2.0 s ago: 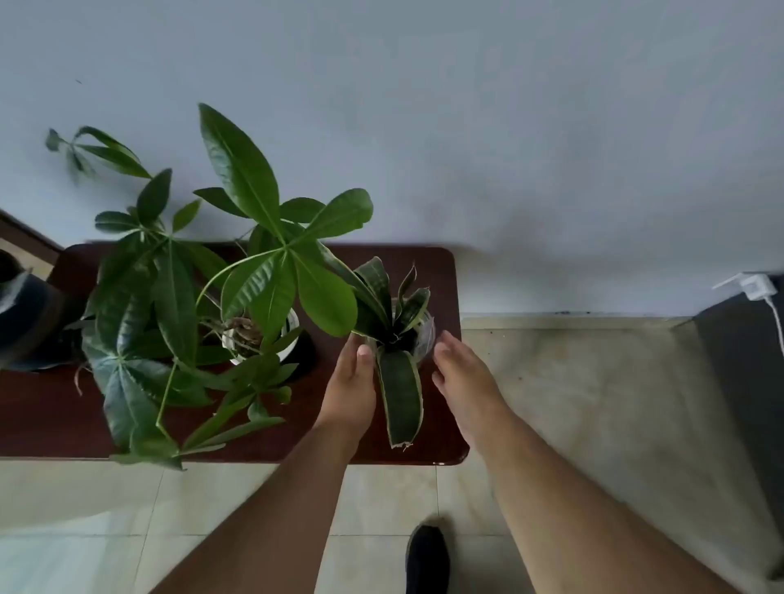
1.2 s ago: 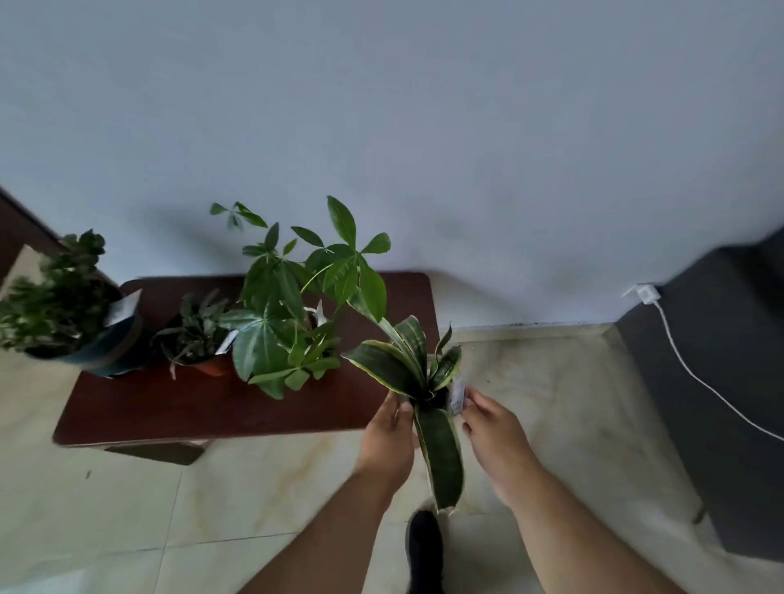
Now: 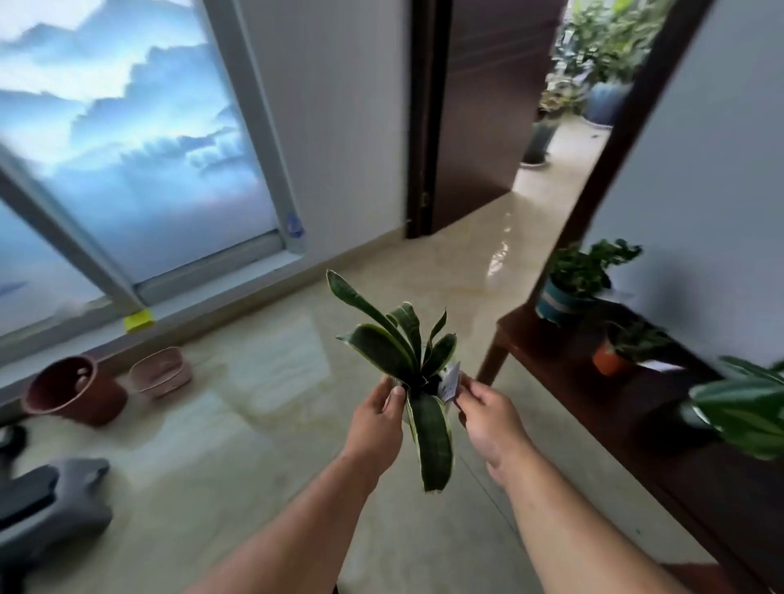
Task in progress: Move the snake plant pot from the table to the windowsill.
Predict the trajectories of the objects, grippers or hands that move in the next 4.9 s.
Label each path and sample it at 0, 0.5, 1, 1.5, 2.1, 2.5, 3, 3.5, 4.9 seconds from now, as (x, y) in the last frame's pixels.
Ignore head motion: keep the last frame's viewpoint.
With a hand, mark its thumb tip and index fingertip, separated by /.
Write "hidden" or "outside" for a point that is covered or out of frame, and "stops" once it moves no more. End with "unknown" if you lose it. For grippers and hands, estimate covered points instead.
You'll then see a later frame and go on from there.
snake plant pot: (420, 382) (220, 332) (147, 276) (139, 248) (128, 260) (140, 273) (145, 287) (147, 289) (134, 277)
left hand: (401, 384)/(393, 372) (202, 339)/(207, 333) (137, 288)/(141, 289) (131, 260)/(133, 266) (122, 267)/(126, 268) (137, 280)/(143, 280) (142, 295)/(149, 298) (145, 298)/(150, 299) (112, 251)/(110, 256)
right hand: (455, 384)/(451, 372) (246, 324)/(246, 321) (176, 274)/(162, 268) (165, 249)/(148, 242) (150, 260)/(148, 258) (160, 273)/(154, 273) (162, 287)/(150, 286) (163, 288)/(155, 289) (141, 240)/(154, 245)

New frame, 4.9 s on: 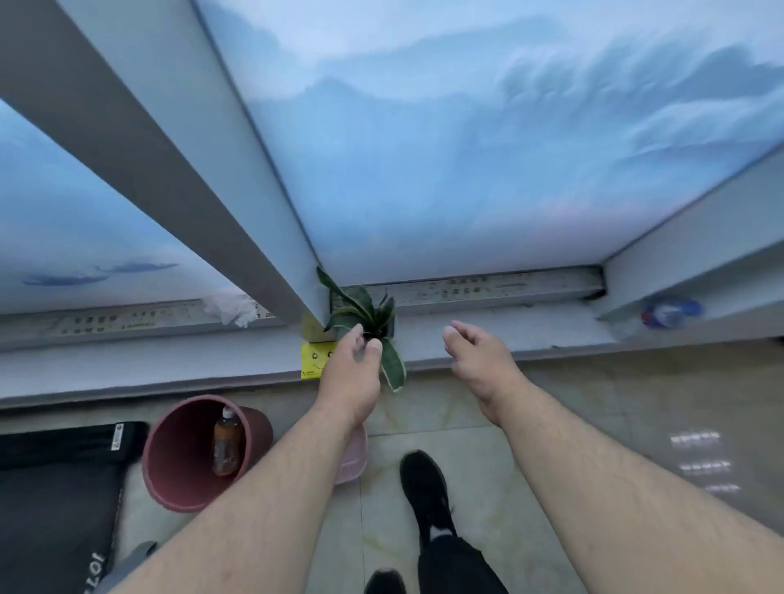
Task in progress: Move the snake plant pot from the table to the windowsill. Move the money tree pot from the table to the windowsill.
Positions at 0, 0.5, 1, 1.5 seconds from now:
left hand: (375, 340)/(359, 324) outside unknown

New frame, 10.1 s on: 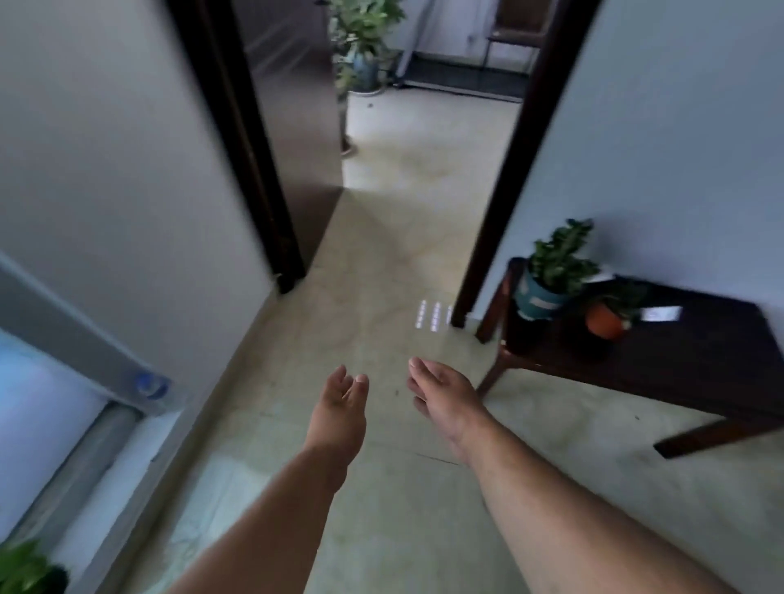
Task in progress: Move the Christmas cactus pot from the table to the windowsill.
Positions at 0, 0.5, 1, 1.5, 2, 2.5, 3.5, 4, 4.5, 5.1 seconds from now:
Christmas cactus in orange pot: (610, 314) (610, 314) (610, 314) (610, 314) (619, 312) (642, 325) (327, 451) (172, 473) (95, 494) (88, 499)
left hand: (365, 372)/(344, 363) (613, 348)/(588, 339) (644, 317)/(615, 314) (633, 313)/(607, 310) (621, 313)/(626, 307) (648, 330)/(649, 321) (333, 494)/(333, 479) (173, 504)/(167, 492) (97, 522)/(90, 511) (95, 517)/(89, 511)
right hand: (409, 358)/(402, 369) (666, 357)/(647, 365) (698, 335)/(686, 346) (661, 327)/(657, 336) (652, 319)/(636, 326) (672, 342)/(668, 344) (368, 474)/(369, 479) (210, 469)/(199, 478) (136, 487)/(126, 498) (119, 491)/(111, 497)

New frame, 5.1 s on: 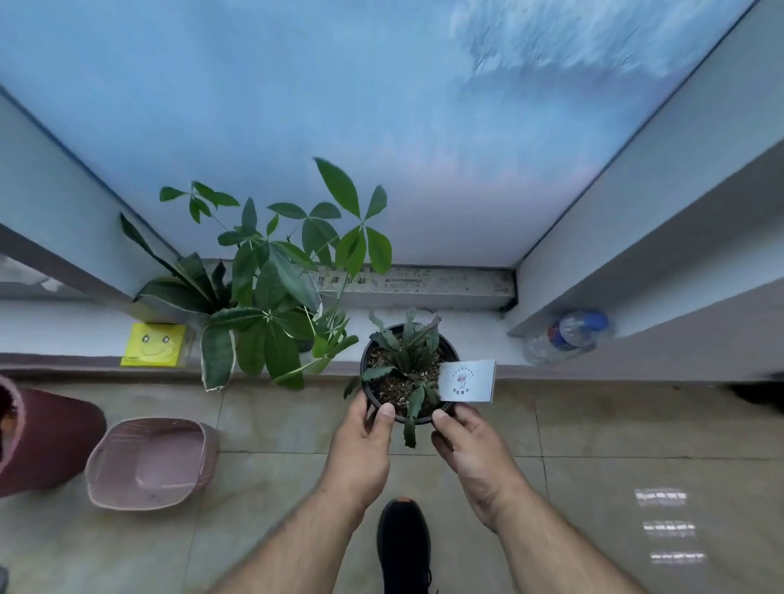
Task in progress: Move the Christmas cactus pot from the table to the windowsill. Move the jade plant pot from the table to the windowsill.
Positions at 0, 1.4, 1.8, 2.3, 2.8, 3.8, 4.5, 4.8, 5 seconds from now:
Christmas cactus in orange pot: (408, 372) (377, 322) stops
left hand: (389, 406)/(393, 384) (378, 370)/(362, 357) (443, 355)/(410, 333) unknown
right hand: (431, 416)/(419, 407) (411, 355)/(419, 354) (512, 338)/(505, 346) unknown

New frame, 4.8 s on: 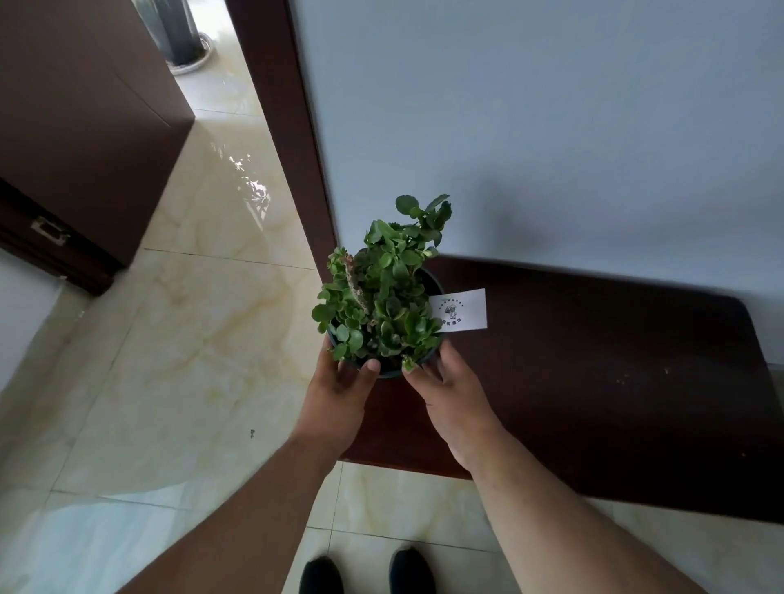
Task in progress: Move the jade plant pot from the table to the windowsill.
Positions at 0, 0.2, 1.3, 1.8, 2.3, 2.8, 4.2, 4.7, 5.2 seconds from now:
jade plant in teal pot: (385, 316) (386, 317) outside outside outside outside outside stops
left hand: (375, 359)/(347, 319) (375, 364)/(342, 325) outside outside outside outside outside outside outside
right hand: (403, 366)/(413, 327) (407, 369)/(412, 326) outside outside outside outside outside outside outside

